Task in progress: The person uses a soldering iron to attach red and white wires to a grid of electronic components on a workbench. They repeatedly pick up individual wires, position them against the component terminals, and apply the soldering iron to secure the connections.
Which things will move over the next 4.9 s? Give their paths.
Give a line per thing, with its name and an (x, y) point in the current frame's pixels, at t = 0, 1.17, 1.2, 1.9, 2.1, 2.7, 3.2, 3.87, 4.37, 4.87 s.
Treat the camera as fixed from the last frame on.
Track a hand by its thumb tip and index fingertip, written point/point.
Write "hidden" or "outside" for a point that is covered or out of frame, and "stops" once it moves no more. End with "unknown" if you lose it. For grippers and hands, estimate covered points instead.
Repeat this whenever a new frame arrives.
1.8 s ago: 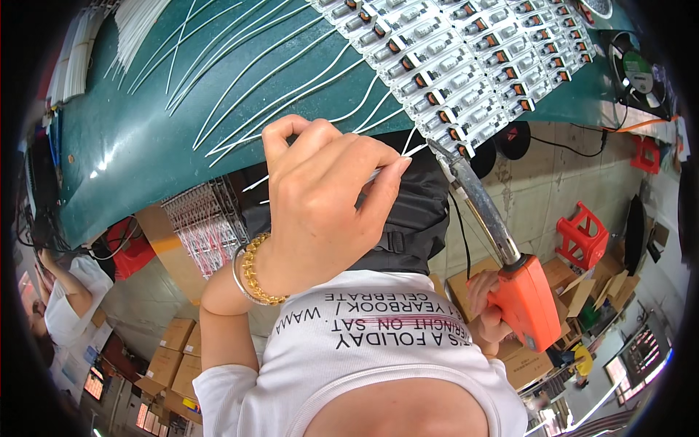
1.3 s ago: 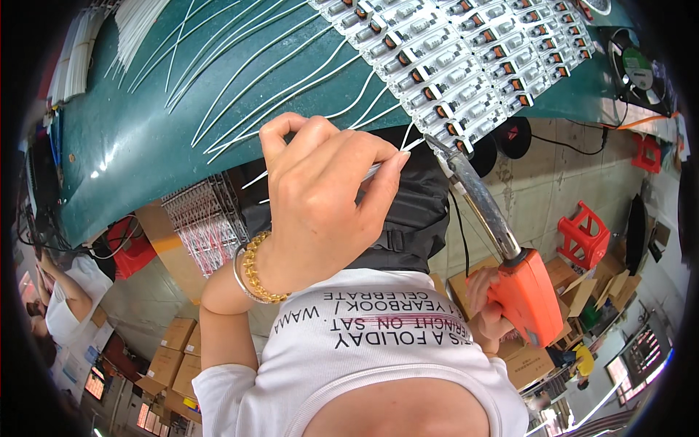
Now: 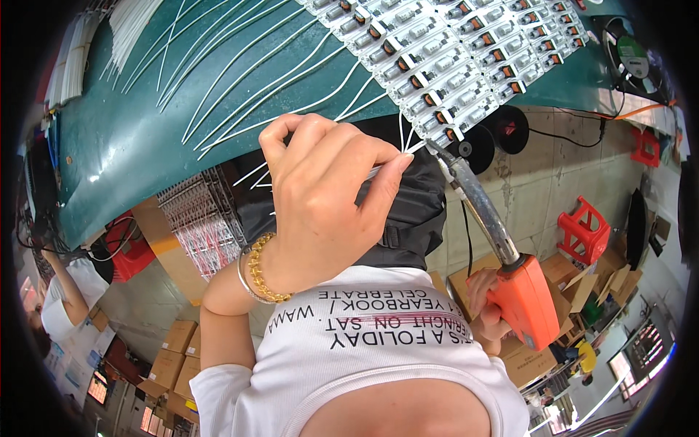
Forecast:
orange soldering gun: (514, 268) (587, 194) (596, 195) hidden (672, 171) (488, 115) (501, 116) (495, 152) (498, 148) (495, 157)
bunch of white wires: (369, 172) (148, 27) (144, 27) hidden hidden hidden hidden hidden hidden hidden
bunch of red wires: hidden hidden hidden outside outside (239, 37) (237, 37) (249, 44) stops
left hand: (393, 159)/(387, 161) (184, 11)/(173, 10) (174, 7)/(163, 5) outside outside (263, 24)/(246, 30) (259, 22)/(242, 30) (274, 34)/(258, 32) (276, 31)/(259, 30) (273, 33)/(255, 34)
right hand: (473, 301)/(476, 282) (554, 256)/(562, 186) (562, 255)/(570, 186) unknown

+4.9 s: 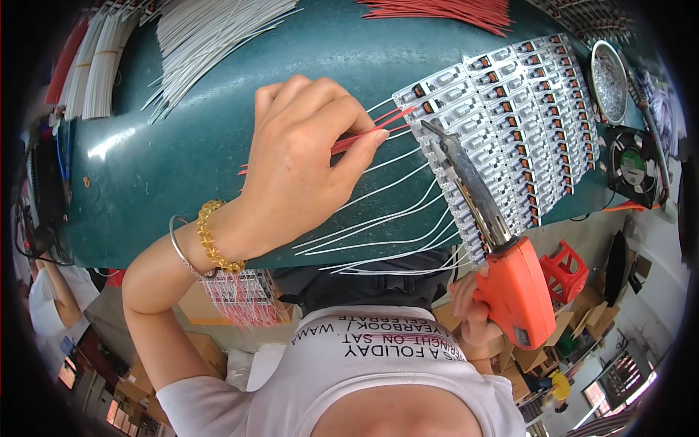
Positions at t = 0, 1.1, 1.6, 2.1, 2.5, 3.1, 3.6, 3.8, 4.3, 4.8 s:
orange soldering gun: (506, 253) (538, 273) (512, 264) (523, 273) (509, 272) (535, 281) (514, 278) (508, 278) (525, 286) (514, 290)
bunch of red wires: (343, 144) (358, 161) (361, 160) (375, 169) (377, 170) (344, 183) (368, 193) (375, 191) (373, 184) (388, 213)
left hand: (370, 138)/(355, 136) (384, 154)/(372, 155) (382, 154)/(371, 157) (391, 162)/(383, 163) (390, 165)/(386, 164) (382, 165)/(382, 164) (394, 180)/(387, 185) (396, 179)/(390, 188) (396, 177)/(395, 175) (403, 199)/(403, 207)
right hand: (457, 309)/(469, 277) (512, 333)/(515, 266) (473, 307)/(474, 283) (499, 333)/(496, 272) (463, 312)/(469, 293) (503, 337)/(508, 279) (467, 315)/(469, 297) (463, 316)/(464, 297) (482, 339)/(493, 287) (467, 324)/(468, 307)

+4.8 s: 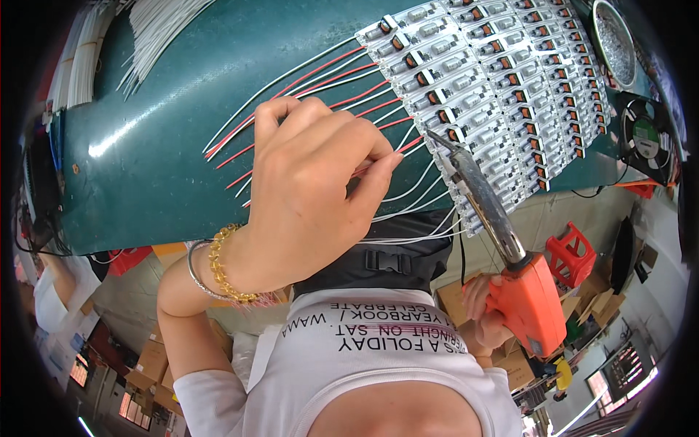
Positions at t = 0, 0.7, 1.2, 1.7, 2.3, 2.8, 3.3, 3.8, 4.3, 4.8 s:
orange soldering gun: (519, 268) (529, 277) (521, 277) (546, 249) (559, 238) (559, 263) (519, 281) (527, 287) (516, 278) (522, 291)
bunch of red wires: hidden hidden hidden hidden outside outside (369, 200) (372, 201) (371, 199) (364, 221)
left hand: (379, 155)/(376, 163) (388, 160)/(385, 165) (388, 161)/(387, 170) (395, 83)/(395, 72) outside (384, 6)/(367, 9) (393, 179)/(388, 180) (392, 181)/(387, 182) (393, 179)/(388, 183) (382, 202)/(379, 204)
right hand: (465, 306)/(467, 286) (484, 331)/(497, 274) (472, 305)/(475, 291) (518, 297)/(517, 246) (529, 284)/(530, 235) (522, 318)/(523, 253) (476, 325)/(493, 285) (479, 313)/(477, 299) (472, 312)/(469, 298) (484, 343)/(498, 284)

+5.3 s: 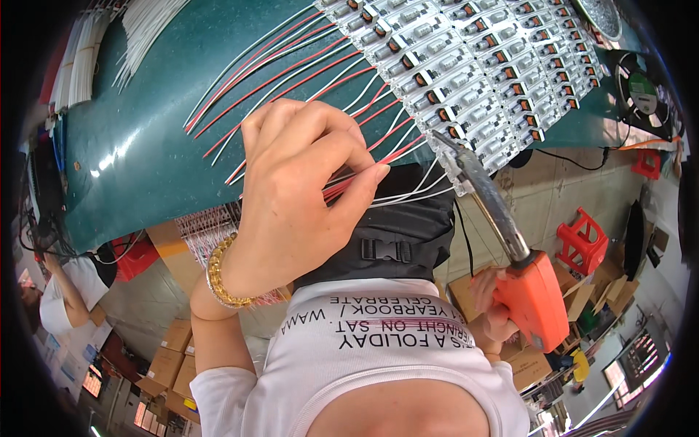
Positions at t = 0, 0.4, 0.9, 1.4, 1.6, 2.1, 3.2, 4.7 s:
orange soldering gun: (522, 265) (535, 269) (518, 271) (529, 273) (532, 285) (525, 284) (521, 291) (521, 291)
bunch of red wires: (328, 177) (315, 170) (371, 183) (366, 185) (384, 198) (387, 197) (395, 208) hidden
right hand: (486, 306)/(478, 282) (507, 325)/(509, 262) (483, 308)/(474, 292) (492, 327)/(505, 267) (488, 328)/(502, 280) (479, 310)/(485, 293) (485, 325)/(487, 319) (494, 330)/(488, 304)

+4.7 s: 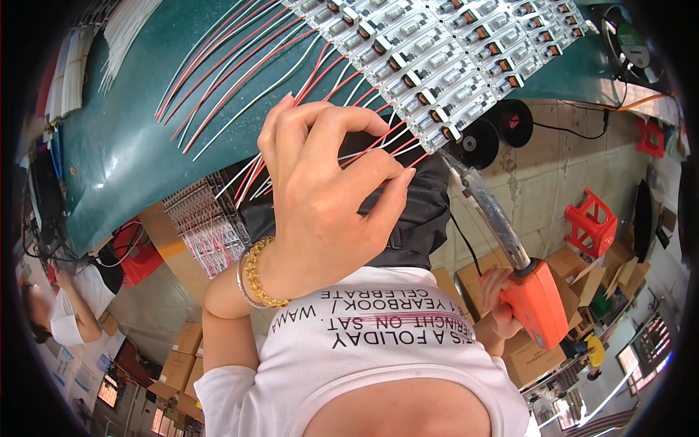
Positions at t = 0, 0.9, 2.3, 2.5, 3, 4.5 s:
orange soldering gun: (524, 273) (567, 185) (588, 69) (548, 49) (546, 44) (543, 73)
right hand: (495, 318)/(490, 289) (541, 230)/(545, 185) (578, 165)/(554, 87) (565, 125)/(542, 90) (561, 123)/(533, 92) (551, 137)/(536, 123)

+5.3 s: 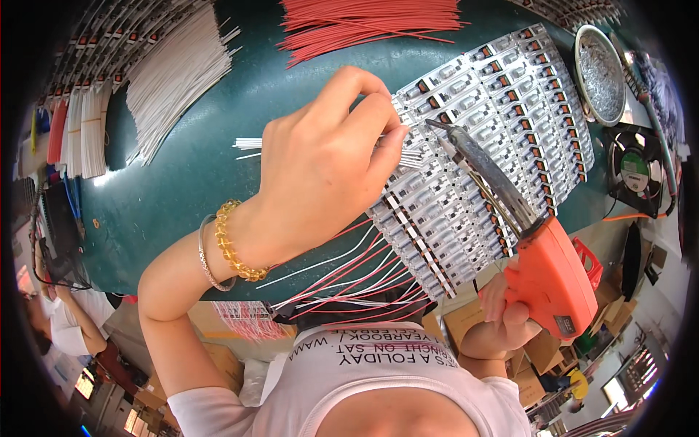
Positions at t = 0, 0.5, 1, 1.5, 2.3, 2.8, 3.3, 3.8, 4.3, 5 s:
orange soldering gun: (537, 238) (540, 244) (546, 252) (526, 248) (540, 265) (534, 266) (540, 267) (523, 270) (534, 272) (528, 283)
bunch of white wires: (344, 151) (343, 151) (344, 156) (352, 159) (361, 174) (363, 175) (365, 182) (366, 190) (367, 190) (377, 209)
left hand: (385, 131)/(381, 126) (387, 133)/(383, 129) (387, 148)/(385, 138) (399, 146)/(398, 142) (407, 161)/(408, 154) (409, 160)/(410, 157) (410, 167)/(415, 161) (414, 175)/(417, 170) (415, 172)/(417, 166) (419, 188)/(423, 184)
right hand: (523, 311)/(517, 253) (527, 304)/(520, 257) (523, 318)/(521, 258) (508, 312)/(507, 263) (519, 328)/(513, 263) (509, 331)/(506, 272) (520, 329)/(517, 269) (499, 335)/(502, 287) (515, 333)/(513, 275) (506, 342)/(506, 289)

